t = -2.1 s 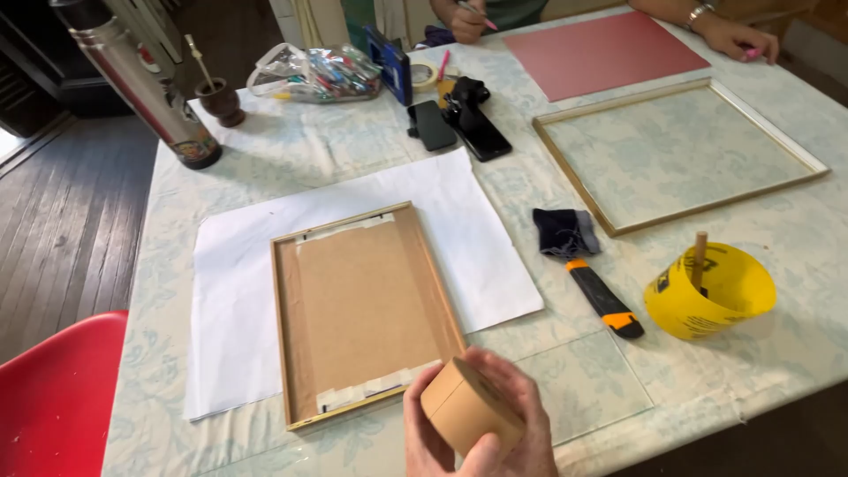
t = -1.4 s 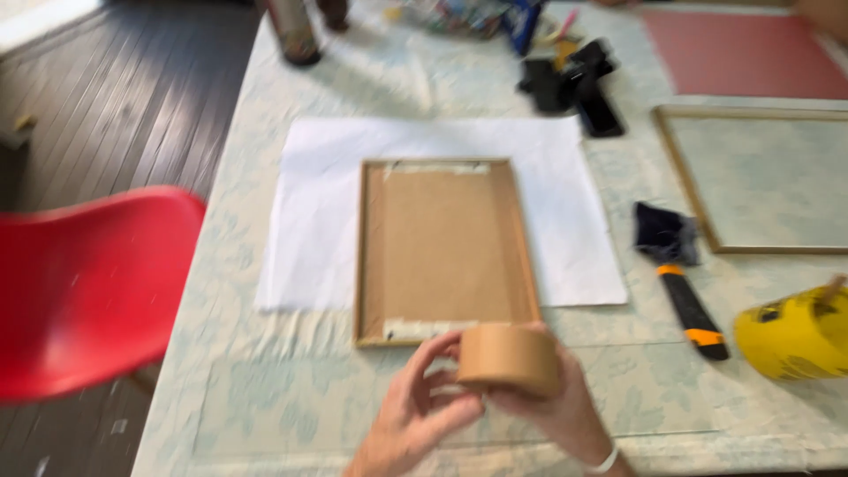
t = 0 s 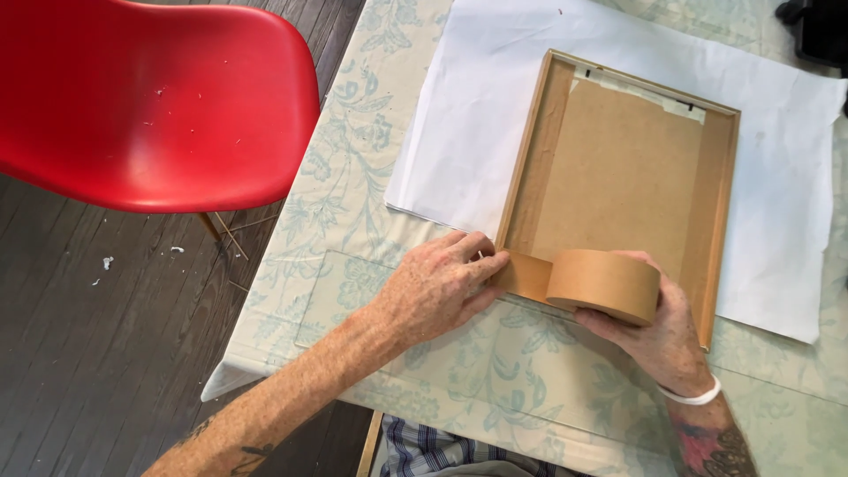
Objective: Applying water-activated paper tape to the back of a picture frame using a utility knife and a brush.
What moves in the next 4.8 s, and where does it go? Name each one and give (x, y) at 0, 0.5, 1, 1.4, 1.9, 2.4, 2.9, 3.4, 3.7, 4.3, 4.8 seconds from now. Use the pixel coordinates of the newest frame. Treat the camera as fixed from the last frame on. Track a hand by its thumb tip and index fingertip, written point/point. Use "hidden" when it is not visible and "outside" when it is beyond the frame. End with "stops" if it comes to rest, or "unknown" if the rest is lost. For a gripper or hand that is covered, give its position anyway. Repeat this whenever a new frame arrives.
brown paper tape roll: (603, 286) (607, 290) (607, 289) (603, 288) (648, 298) (818, 358) (804, 353) (790, 349) (781, 349) (777, 353) (782, 346)
strip of brown paper tape: (526, 276) (526, 276) (526, 276) (525, 274) (546, 279) (627, 304) (624, 304) (616, 303) (611, 303) (608, 304) (628, 304)
left hand: (500, 285)/(503, 258) (495, 278)/(496, 257) (483, 270)/(496, 263) (497, 274)/(495, 271) (496, 285)/(502, 265) (508, 279)/(512, 277) (507, 281)/(509, 278) (509, 281)/(507, 277) (506, 283)/(509, 272) (504, 283)/(510, 276) (524, 299)/(530, 267)
right hand: (579, 317)/(604, 266) (583, 319)/(607, 267) (584, 321)/(607, 268) (578, 319)/(603, 270) (625, 334)/(651, 282) (786, 390)/(804, 331) (775, 385)/(790, 327) (768, 383)/(775, 324) (763, 379)/(764, 325) stops

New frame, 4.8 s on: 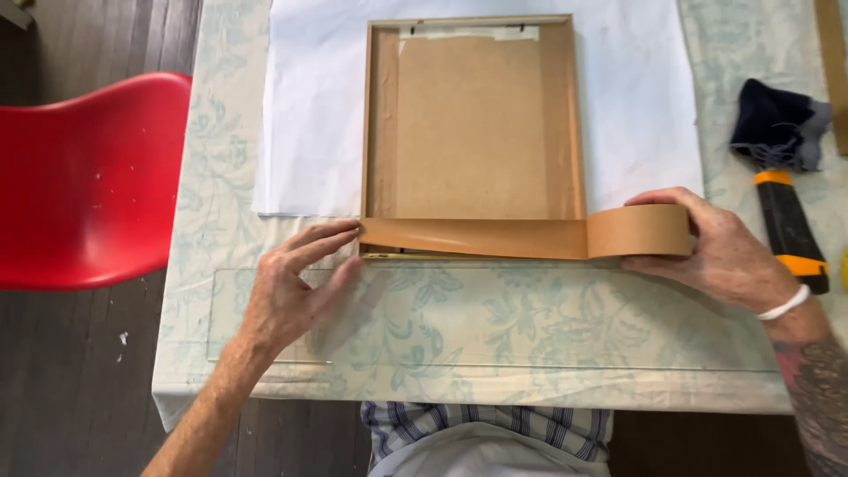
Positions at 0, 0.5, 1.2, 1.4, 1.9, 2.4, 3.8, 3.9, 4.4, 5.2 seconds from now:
brown paper tape roll: (639, 232) (674, 230) (685, 238) (718, 234) (728, 204) (706, 190) (775, 185) stops
strip of brown paper tape: (474, 237) (520, 241) (584, 248) (581, 284) (600, 303) (604, 347) (708, 310) (711, 294) (701, 277) (699, 280)
left hand: (361, 261)/(362, 232) (700, 224)/(738, 167) (575, 253)/(580, 222) (579, 264)/(584, 238) (596, 287)/(601, 243) (656, 343)/(649, 287) (758, 263)/(746, 224) (754, 242)/(743, 210) (741, 222)/(730, 197) (731, 215)/(718, 194)
right hand: (629, 268)/(629, 214) (642, 255)/(672, 193) (673, 259)/(721, 193) (701, 253)/(762, 179) (719, 219)/(740, 143) (697, 208)/(707, 141) (760, 255)/(756, 228) (765, 234)/(765, 210) (786, 210)/(770, 198) (748, 222)/(749, 212)

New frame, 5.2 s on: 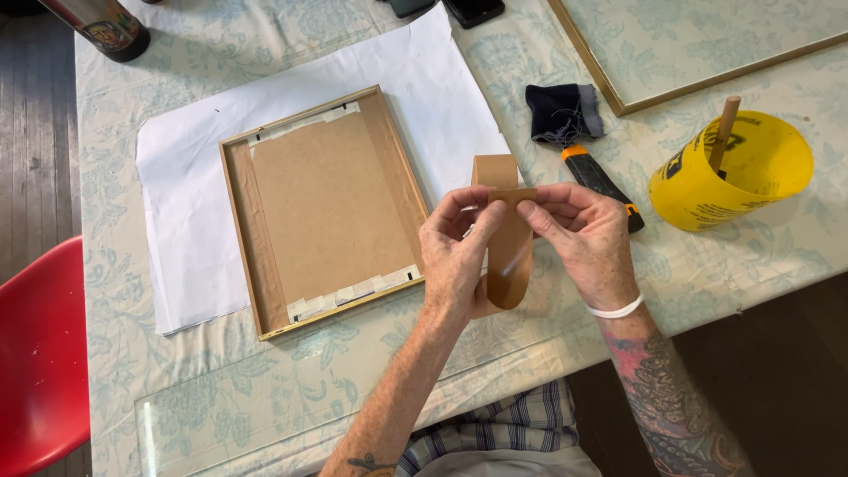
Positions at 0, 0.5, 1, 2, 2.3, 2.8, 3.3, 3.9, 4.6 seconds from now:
strip of brown paper tape: (509, 261) (513, 259) (508, 259) (513, 266) (515, 252) (523, 252) (519, 267) (520, 270) (524, 273)
left hand: (504, 204)/(494, 191) (507, 206)/(496, 192) (498, 201)/(487, 189) (510, 210)/(501, 196) (512, 213)/(504, 200) (521, 222)/(515, 208) (515, 219)/(509, 205) (524, 224)/(522, 212) (527, 229)/(527, 214)
right hand: (516, 205)/(522, 196) (525, 201)/(530, 194) (539, 197)/(532, 191) (527, 198)/(524, 190) (549, 206)/(545, 201) (557, 215)/(556, 207) (541, 211)/(536, 201) (520, 208)/(520, 204) (529, 211)/(530, 207)

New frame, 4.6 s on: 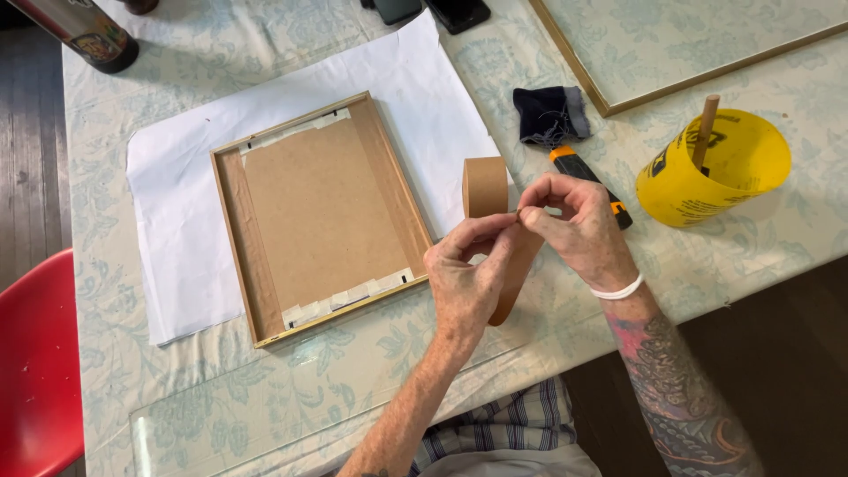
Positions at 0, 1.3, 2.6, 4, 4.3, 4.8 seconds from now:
strip of brown paper tape: (515, 273) (499, 270) (494, 286) stops
left hand: (517, 229)/(516, 214) (496, 220)/(489, 207) (441, 228)/(445, 222) (498, 238)/(495, 242) stops
right hand: (518, 211)/(519, 207) (526, 219)/(530, 215) (522, 243)/(520, 239) (527, 243)/(515, 233) (522, 243)/(523, 205) (536, 248)/(540, 233)

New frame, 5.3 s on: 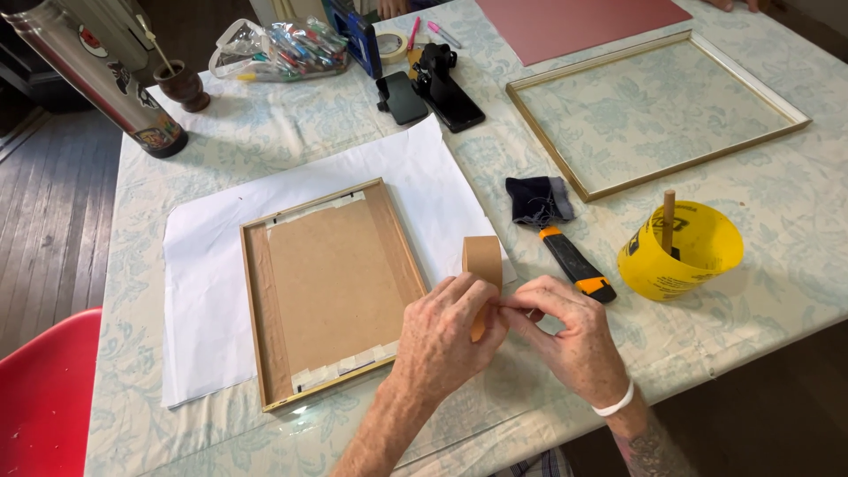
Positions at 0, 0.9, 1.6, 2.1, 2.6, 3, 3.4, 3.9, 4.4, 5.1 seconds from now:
black and orange utility knife: (574, 261) (574, 261) (567, 255) (618, 305) (617, 309) (637, 319) (593, 316) (559, 287) stops
strip of brown paper tape: (482, 323) (486, 363) (484, 336) (487, 339) (480, 334) (486, 328) (485, 327) (490, 330) stops
left hand: (497, 307)/(490, 309) (497, 321)/(495, 321) (483, 310)/(481, 282) (477, 303)/(485, 290) (476, 304)/(479, 274) (475, 281)/(483, 276) (479, 283)/(486, 276) (500, 298)/(495, 277) (500, 302)/(495, 279) (500, 305)/(496, 284)
right hand: (501, 316)/(500, 306) (522, 321)/(518, 325) (559, 281)/(574, 240) (646, 311)/(621, 279) (634, 321)/(608, 283) (625, 339)/(624, 290) (614, 332)/(590, 297) (582, 295)/(557, 270) stops

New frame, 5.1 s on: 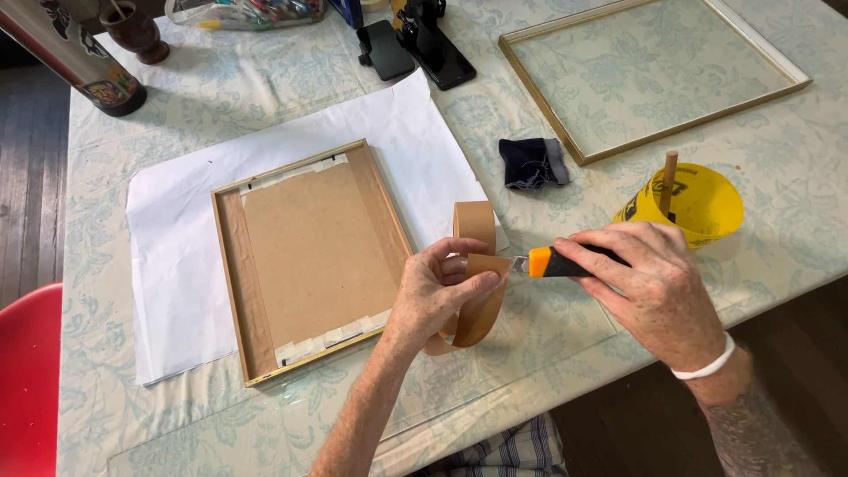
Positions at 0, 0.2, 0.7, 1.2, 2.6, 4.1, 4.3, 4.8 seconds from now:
black and orange utility knife: (560, 262) (563, 262) (569, 261) (565, 261) (581, 244) (622, 268) stops
strip of brown paper tape: (481, 306) (477, 308) (472, 311) (472, 311) (475, 295) (474, 281) stops
left hand: (495, 275)/(490, 253) (492, 276)/(488, 252) (491, 278)/(487, 252) (490, 278)/(486, 252) (484, 259)/(489, 241) (465, 251)/(480, 231) (466, 250)/(482, 234) (454, 247)/(463, 222)
right hand: (582, 270)/(560, 243) (581, 270)/(564, 241) (587, 271)/(571, 241) (587, 268)/(565, 243) (574, 260)/(571, 226) (493, 237)/(475, 198) stops

